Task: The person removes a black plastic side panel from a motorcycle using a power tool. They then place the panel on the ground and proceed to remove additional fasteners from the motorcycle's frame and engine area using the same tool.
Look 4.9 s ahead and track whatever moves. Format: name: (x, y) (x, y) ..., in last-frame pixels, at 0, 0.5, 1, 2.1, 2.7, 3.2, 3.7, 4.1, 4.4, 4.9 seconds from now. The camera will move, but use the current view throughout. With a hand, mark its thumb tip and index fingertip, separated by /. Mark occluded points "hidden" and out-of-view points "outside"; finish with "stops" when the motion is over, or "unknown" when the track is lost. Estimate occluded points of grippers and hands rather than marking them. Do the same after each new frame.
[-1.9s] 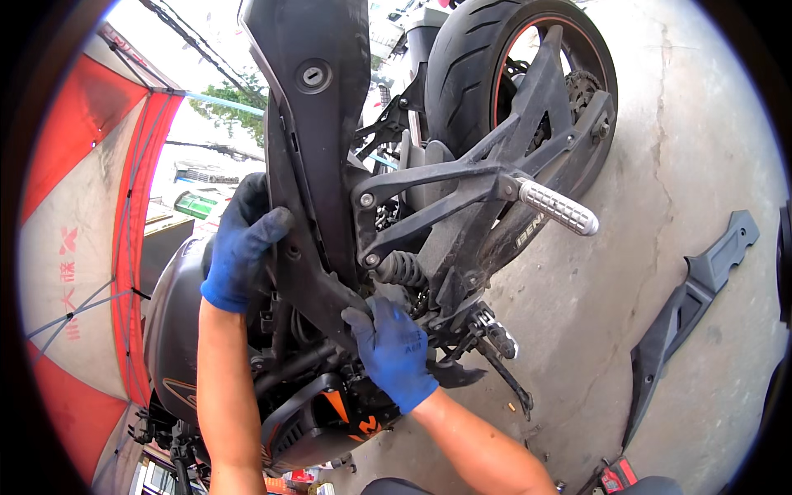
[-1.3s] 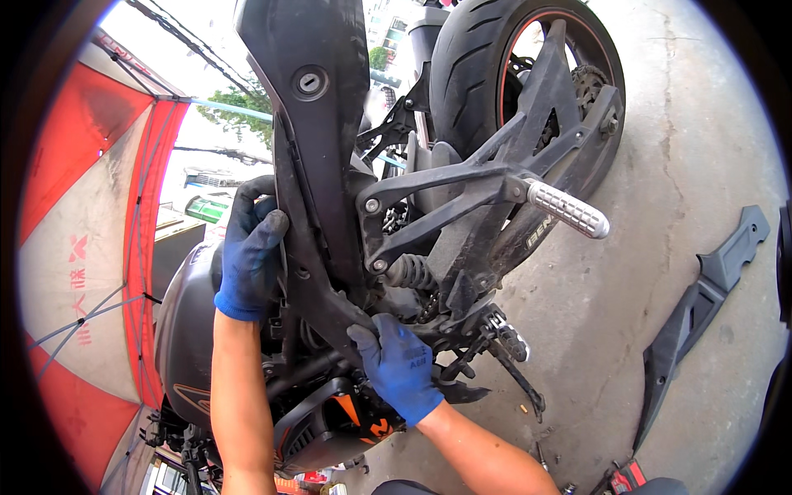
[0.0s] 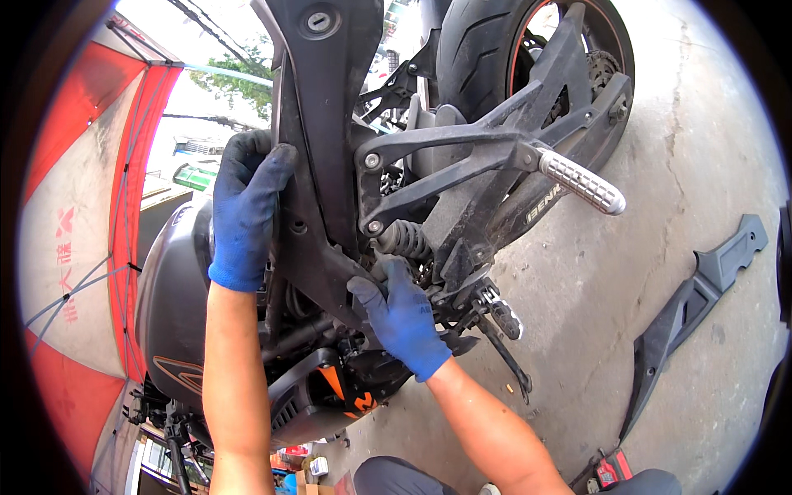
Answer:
black plastic side panel: (312, 257) (326, 268) (346, 287) (342, 288) (338, 302) (326, 287) (345, 285) (354, 282) (352, 267) (350, 226)
left hand: (286, 150)/(280, 143) (290, 136)/(278, 132) (288, 119)/(281, 127) (253, 159)/(257, 122) (276, 135)/(276, 121) (262, 116)/(256, 109) (257, 147)/(259, 105) (268, 94)/(261, 111) (276, 176)/(255, 162) (335, 262)/(296, 267)
right hand: (358, 280)/(375, 278) (370, 305)/(393, 280) (418, 331)/(425, 312) (438, 349)/(447, 334) (443, 366)/(445, 353) (422, 344)/(428, 336) (415, 350)/(456, 318) (415, 334)/(452, 296) (425, 340)/(458, 299) (441, 300)/(460, 277)

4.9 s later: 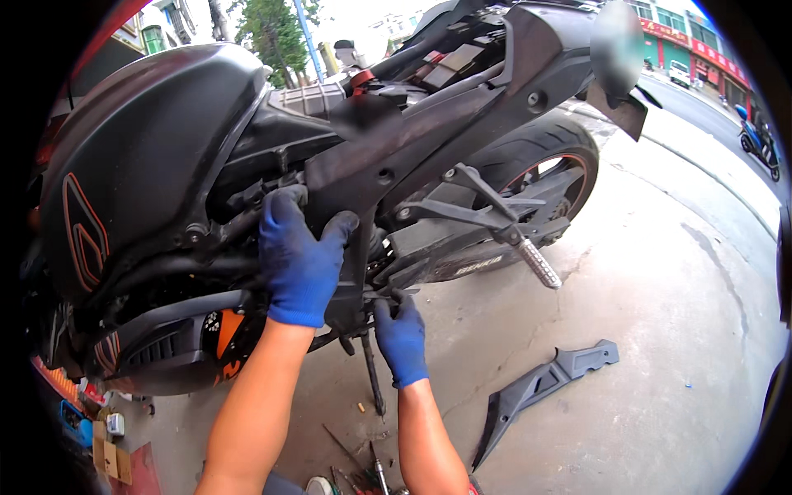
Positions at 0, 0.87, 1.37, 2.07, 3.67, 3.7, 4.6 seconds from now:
black plastic side panel: (359, 198) (350, 212) (386, 213) (413, 216) (360, 204) (350, 199) (375, 215)
left hand: (346, 219)/(306, 199) (317, 327)/(283, 316) (358, 313)/(346, 301) (367, 310)/(332, 294) (348, 305)/(332, 289) (342, 304)/(325, 288) (399, 153)/(381, 114)
right hand: (381, 300)/(398, 289) (448, 151)/(445, 123) (462, 135)/(440, 110) (407, 263)/(436, 223) (382, 249)/(390, 243) (386, 250)/(393, 246) (423, 212)/(417, 197)

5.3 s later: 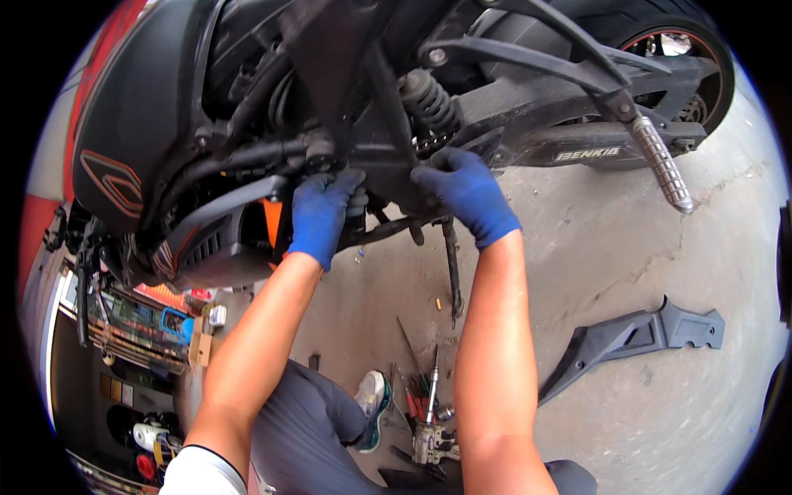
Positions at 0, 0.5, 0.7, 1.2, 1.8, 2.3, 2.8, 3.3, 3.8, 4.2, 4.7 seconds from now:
black plastic side panel: (359, 93) (384, 146) (415, 193) hidden hidden hidden hidden hidden hidden hidden (409, 187)
open cardboard box: outside outside outside outside outside outside (605, 488) stops
left hand: (357, 171)/(357, 180) (419, 208)/(401, 208) (436, 206)/(417, 201) (440, 333)/(443, 325) (445, 341)/(451, 335) (419, 326)/(422, 323) (406, 326)/(410, 322) (484, 350)/(494, 340) (460, 365)/(470, 355) (464, 366)/(473, 357) (488, 371)/(495, 387)
right hand: (419, 174)/(426, 177) (465, 196)/(468, 205) (478, 224)/(485, 228) (464, 454)/(471, 433) outside outside outside (620, 466)/(625, 460) (632, 448)/(636, 442) (634, 435)/(643, 431) (584, 446)/(586, 450)

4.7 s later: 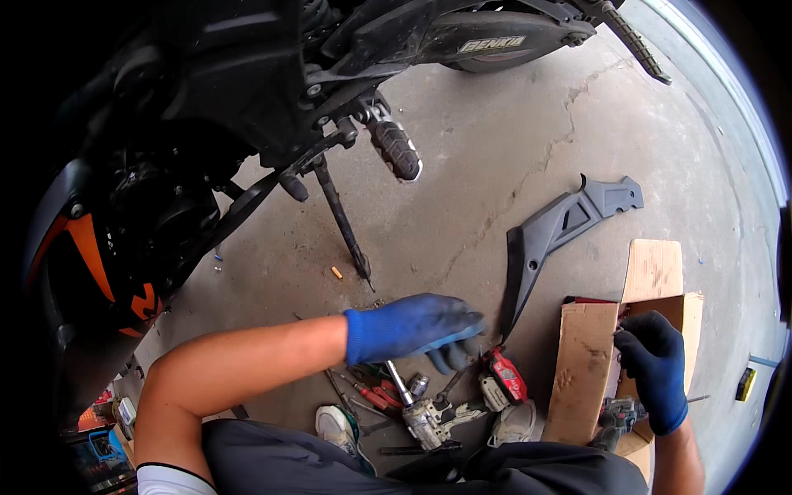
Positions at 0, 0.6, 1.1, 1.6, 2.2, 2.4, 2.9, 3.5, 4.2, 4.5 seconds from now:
cordless impact wrench with red battery: (452, 412) (452, 416) (436, 322) (460, 373) (463, 365) (465, 368) (450, 357) (422, 341) (552, 408) (671, 400)
small silver bolt: hidden hidden hidden hidden (331, 227) (336, 239) (314, 186) (307, 175) hidden hidden
left hand: (475, 317)/(483, 330) (385, 285)/(395, 287) (313, 225)/(324, 226) (322, 229)/(334, 230) (321, 225)/(340, 229) (323, 232)/(336, 236) (305, 193)/(337, 190) (319, 172)/(341, 158) (145, 69)/(150, 39) unknown
right hand: (618, 332)/(619, 335) (465, 412)/(457, 392) (459, 359)/(454, 318) (456, 377)/(441, 352) (458, 376)/(445, 351) (458, 381)/(448, 353) (451, 368)/(425, 349) (414, 350)/(388, 331) (525, 429)/(497, 348) (610, 428)/(585, 276)

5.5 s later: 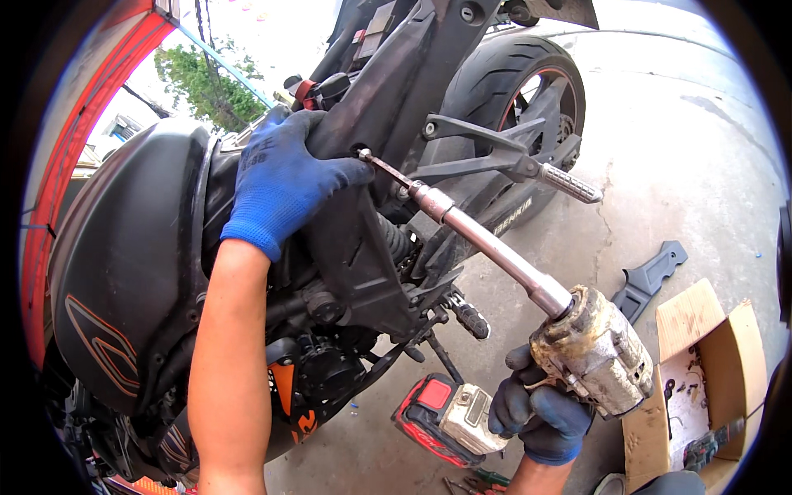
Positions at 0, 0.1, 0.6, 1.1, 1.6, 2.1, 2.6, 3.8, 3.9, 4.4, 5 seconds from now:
cordless impact wrench with red battery: (569, 365) (572, 364) (580, 394) (598, 389) (580, 393) (576, 373) (561, 399) (563, 467) (558, 468) (534, 467) (513, 448)
small silver bolt: hidden hidden hidden hidden hidden hidden (321, 344) (417, 343) (410, 345) (382, 352) (415, 340)
left hand: (361, 170)/(316, 121) (362, 170)/(316, 124) (364, 167)/(319, 121) (364, 167)/(325, 122) (356, 164)/(321, 125) (317, 184)/(317, 157) (300, 339)/(317, 327) (430, 348)/(448, 343) (424, 350)/(442, 344) (392, 349)/(412, 346) (413, 356)/(427, 344)
right hand: (543, 401)/(511, 355) (539, 401)/(513, 355) (533, 406)/(552, 357) (541, 401)/(563, 354) (544, 403)/(569, 355) (559, 385)/(591, 336) (516, 421)/(533, 382) (526, 482)/(541, 453) (521, 482)/(535, 455) (509, 481)/(521, 454) (512, 464)/(487, 455)

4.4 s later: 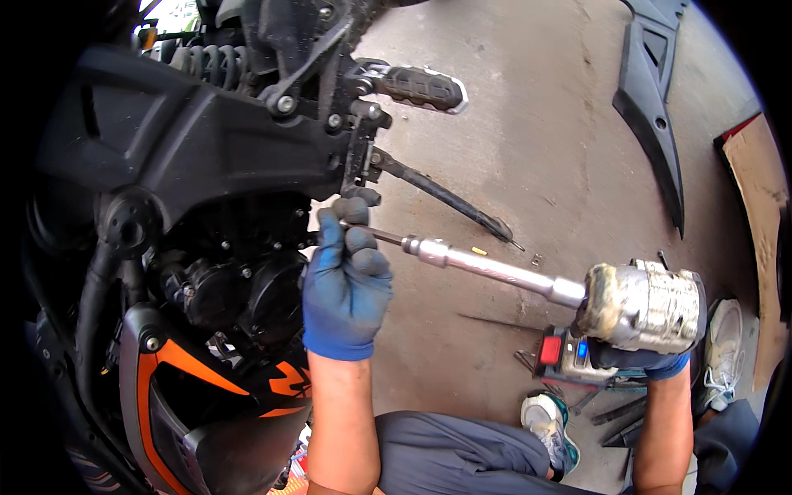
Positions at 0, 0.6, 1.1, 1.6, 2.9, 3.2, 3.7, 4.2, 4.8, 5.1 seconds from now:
cordless impact wrench with red battery: (629, 316) (598, 300) (568, 285) (593, 269) (575, 269) (565, 278) (563, 278) (571, 262) (564, 322) (527, 353)
small silver bolt: (343, 224) (346, 176) (334, 162) (333, 162) (329, 158) stops
left hand: (316, 214)/(344, 190) (350, 205)/(367, 173) (369, 201)/(370, 161) (345, 175)/(315, 173) (327, 175)/(311, 175) (326, 176)/(312, 180) (329, 170)/(316, 175) (334, 180)/(325, 179) (372, 282)/(376, 281) (455, 386)/(440, 377)
right hand: (600, 346)/(604, 298) (606, 330)/(560, 324) (557, 322)/(522, 307) (573, 316)/(553, 283) (554, 316)/(529, 276) (545, 318)/(524, 292) (537, 317)/(518, 285) (555, 317)/(526, 273) (567, 351)/(535, 343) (512, 354)/(514, 351)

